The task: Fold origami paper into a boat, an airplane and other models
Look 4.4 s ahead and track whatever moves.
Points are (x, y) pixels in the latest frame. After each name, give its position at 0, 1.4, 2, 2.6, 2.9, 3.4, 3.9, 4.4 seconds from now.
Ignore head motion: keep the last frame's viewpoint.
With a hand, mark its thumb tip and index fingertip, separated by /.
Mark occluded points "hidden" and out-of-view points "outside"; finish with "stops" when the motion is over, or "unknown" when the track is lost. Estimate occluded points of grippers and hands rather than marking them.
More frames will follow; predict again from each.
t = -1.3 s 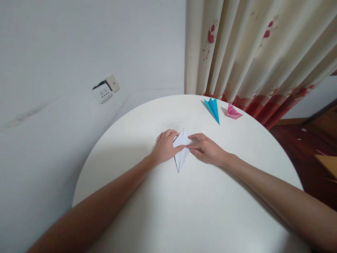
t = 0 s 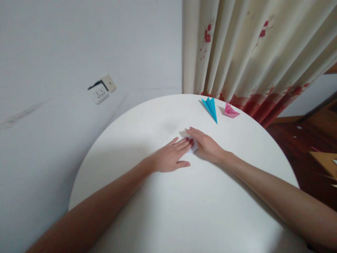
white origami paper: (193, 145) (188, 140) (192, 137) (191, 137) (189, 137) (189, 135) (186, 139) (190, 137)
left hand: (190, 165)/(194, 146) (185, 150)/(187, 137) (184, 152)/(186, 136) (179, 139)/(181, 140) (175, 137)/(177, 138) (176, 137)/(178, 139) (183, 150)/(188, 136) (184, 152)/(188, 136)
right hand: (196, 143)/(185, 131) (191, 142)/(187, 128) (206, 129)/(203, 125) (213, 126)/(205, 125) (218, 123)/(210, 122) (203, 128)/(196, 126) (185, 150)/(183, 136) (194, 140)/(196, 128)

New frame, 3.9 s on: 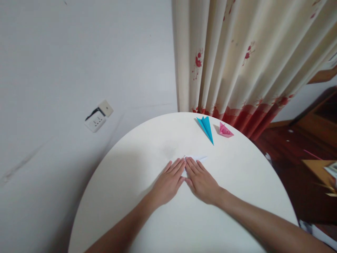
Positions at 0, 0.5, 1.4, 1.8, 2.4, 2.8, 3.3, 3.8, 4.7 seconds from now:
left hand: (184, 178)/(188, 163) (185, 181)/(188, 164) (179, 172)/(181, 162) (175, 173)/(174, 173) (175, 170)/(175, 172) (174, 170)/(174, 173) (176, 167)/(175, 170) (177, 169)/(178, 172) (178, 171)/(183, 168)
right hand: (185, 179)/(183, 163) (194, 166)/(195, 152) (189, 175)/(183, 166) (189, 172)/(183, 168) (188, 167)/(185, 169) (189, 164)/(190, 168) (191, 163)/(192, 164) (191, 162)/(191, 165) (191, 168)/(187, 158)

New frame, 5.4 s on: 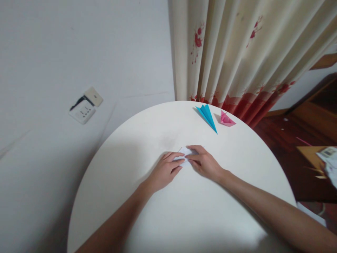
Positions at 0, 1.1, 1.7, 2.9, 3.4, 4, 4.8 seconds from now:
white origami paper: (184, 155) (181, 164) (182, 164) (184, 161) (184, 158) (181, 160) (182, 169)
left hand: (181, 167)/(188, 162) (178, 158)/(180, 159) (179, 165)/(180, 156) (181, 162)/(181, 151) (182, 161)/(182, 159) (186, 162)/(183, 160) (180, 157)/(180, 161)
right hand: (191, 161)/(184, 159) (188, 164)/(185, 167) (190, 160)/(186, 155) (191, 154)/(192, 140) (184, 163)/(183, 161) (185, 159)/(187, 171) (183, 162)/(191, 170)

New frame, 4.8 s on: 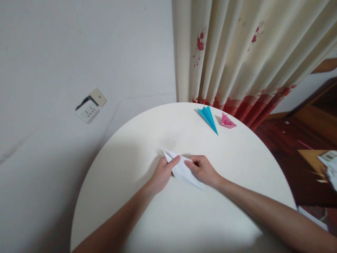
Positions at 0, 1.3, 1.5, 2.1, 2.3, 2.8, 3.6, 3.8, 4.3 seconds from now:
white origami paper: (183, 169) (184, 162) (185, 161) (184, 160) (185, 160) (184, 159) (186, 163) stops
left hand: (181, 157)/(181, 162) (181, 158)/(178, 156) (182, 159)/(180, 160) (178, 162)/(182, 156) (179, 167)/(183, 155) (181, 160)/(182, 155) (182, 162)/(184, 162) (183, 163)/(186, 160) (183, 161)/(183, 157)
right hand: (184, 162)/(192, 170) (189, 157)/(188, 155) (189, 158)/(187, 159) (191, 157)/(186, 156) (192, 157)/(187, 156) (192, 158)/(187, 157) (191, 157)/(189, 156) (189, 160)/(186, 155) (189, 161)/(186, 158)

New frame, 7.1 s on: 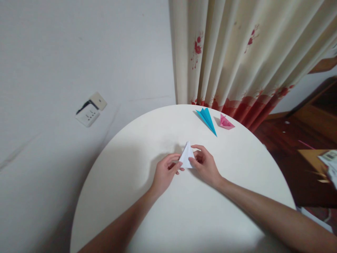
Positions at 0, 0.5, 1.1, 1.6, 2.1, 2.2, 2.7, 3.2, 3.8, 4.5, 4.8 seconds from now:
left hand: (184, 162)/(181, 156) (179, 158)/(179, 156) (185, 163)/(185, 166) (185, 163)/(180, 158) (178, 158)/(181, 161) (181, 161)/(181, 160) (184, 162)/(176, 157) (181, 159)/(176, 151) (184, 164)/(183, 163) (184, 165)/(185, 164) (185, 166)/(186, 167)
right hand: (189, 158)/(190, 148) (189, 161)/(184, 162) (191, 163)/(181, 163) (188, 160)/(186, 158) (189, 162)/(184, 161) (190, 162)/(184, 161) (187, 160)/(188, 156) (186, 164)/(188, 149) (187, 163)/(186, 156) (185, 165)/(190, 169) (187, 162)/(193, 172)

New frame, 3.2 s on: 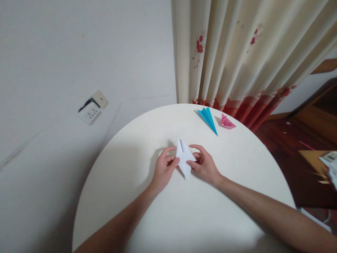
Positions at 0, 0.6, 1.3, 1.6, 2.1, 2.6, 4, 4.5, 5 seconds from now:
white origami paper: (184, 158) (184, 156) (183, 160) (183, 161) (184, 161) (183, 160) (183, 174) (183, 169) (182, 167)
left hand: (182, 158)/(176, 150) (184, 162)/(184, 162) (184, 163)/(185, 163) (186, 165)/(186, 165) (184, 162)/(181, 167) (186, 163)/(185, 163) (174, 157)/(173, 155) (176, 155)/(176, 155) (174, 153)/(174, 146)
right hand: (186, 162)/(188, 148) (188, 162)/(186, 154) (186, 164)/(190, 168) (187, 161)/(193, 171) (186, 162)/(189, 168) (187, 159)/(190, 170) (186, 174)/(186, 179) (184, 170)/(184, 175) (184, 167)/(186, 171)

